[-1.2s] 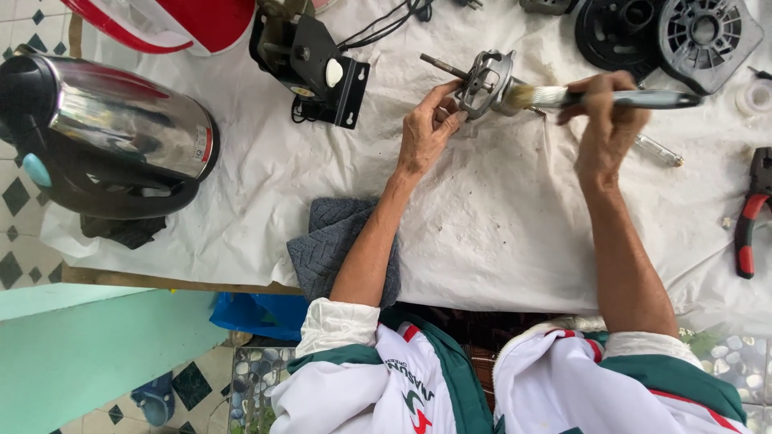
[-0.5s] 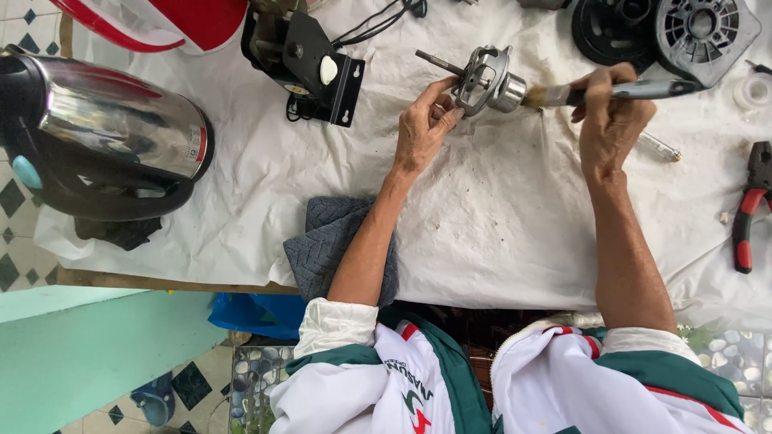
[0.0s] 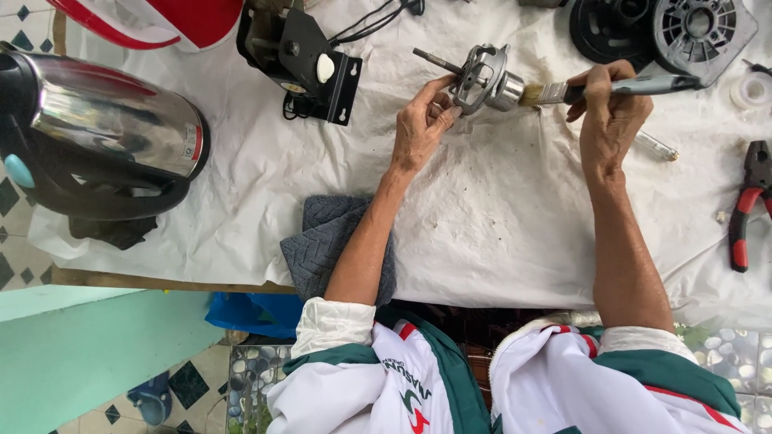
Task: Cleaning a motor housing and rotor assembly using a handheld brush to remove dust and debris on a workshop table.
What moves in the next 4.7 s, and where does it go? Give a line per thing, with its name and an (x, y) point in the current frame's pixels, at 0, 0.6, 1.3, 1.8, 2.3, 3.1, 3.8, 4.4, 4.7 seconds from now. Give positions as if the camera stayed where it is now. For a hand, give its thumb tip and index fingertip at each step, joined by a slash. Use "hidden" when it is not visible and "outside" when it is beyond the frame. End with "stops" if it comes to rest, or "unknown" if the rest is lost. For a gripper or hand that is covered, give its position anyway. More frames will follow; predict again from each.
paintbrush with grey and black handle: (603, 89) (598, 90) (599, 88) (574, 90) (585, 82) (583, 85) (556, 98) (554, 100) (597, 92)
right hand: (598, 70)/(575, 87) (596, 69)/(575, 83) (594, 73)/(583, 72) (561, 81)/(553, 74) (585, 71)/(571, 69) (582, 72)/(562, 75) (552, 86)/(532, 87) (551, 88)/(531, 89) (596, 74)/(569, 84)

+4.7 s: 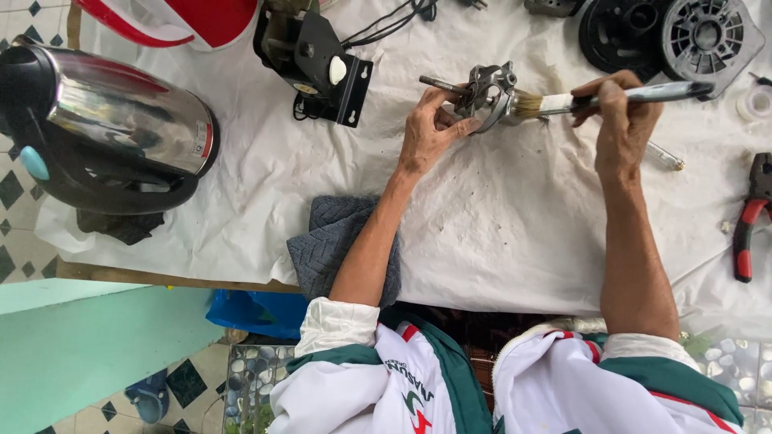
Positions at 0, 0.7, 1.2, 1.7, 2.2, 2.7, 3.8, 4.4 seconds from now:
paintbrush with grey and black handle: (606, 100) (609, 98) (607, 99) (617, 91) (589, 100) (551, 124) (555, 105) (533, 85)
right hand: (606, 82)/(578, 91) (610, 83)/(585, 93) (608, 85)/(585, 95) (619, 75)/(592, 84) (582, 86)/(561, 103) (536, 103)/(537, 133) (522, 91)/(523, 72) (499, 79)/(500, 71)

